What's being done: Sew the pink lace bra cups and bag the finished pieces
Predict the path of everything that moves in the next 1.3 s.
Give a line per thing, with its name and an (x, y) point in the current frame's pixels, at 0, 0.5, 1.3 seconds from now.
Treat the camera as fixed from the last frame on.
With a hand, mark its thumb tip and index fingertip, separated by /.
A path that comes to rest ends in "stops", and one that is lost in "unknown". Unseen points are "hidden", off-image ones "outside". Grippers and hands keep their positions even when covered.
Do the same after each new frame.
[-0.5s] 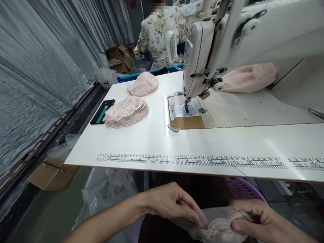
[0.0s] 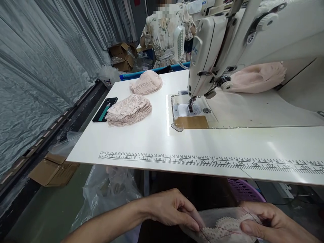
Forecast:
pink lace bra cup with sheer mesh: (225, 227) (225, 228) (215, 235)
left hand: (206, 232)/(208, 227) (208, 242)/(210, 228) outside/(213, 235)

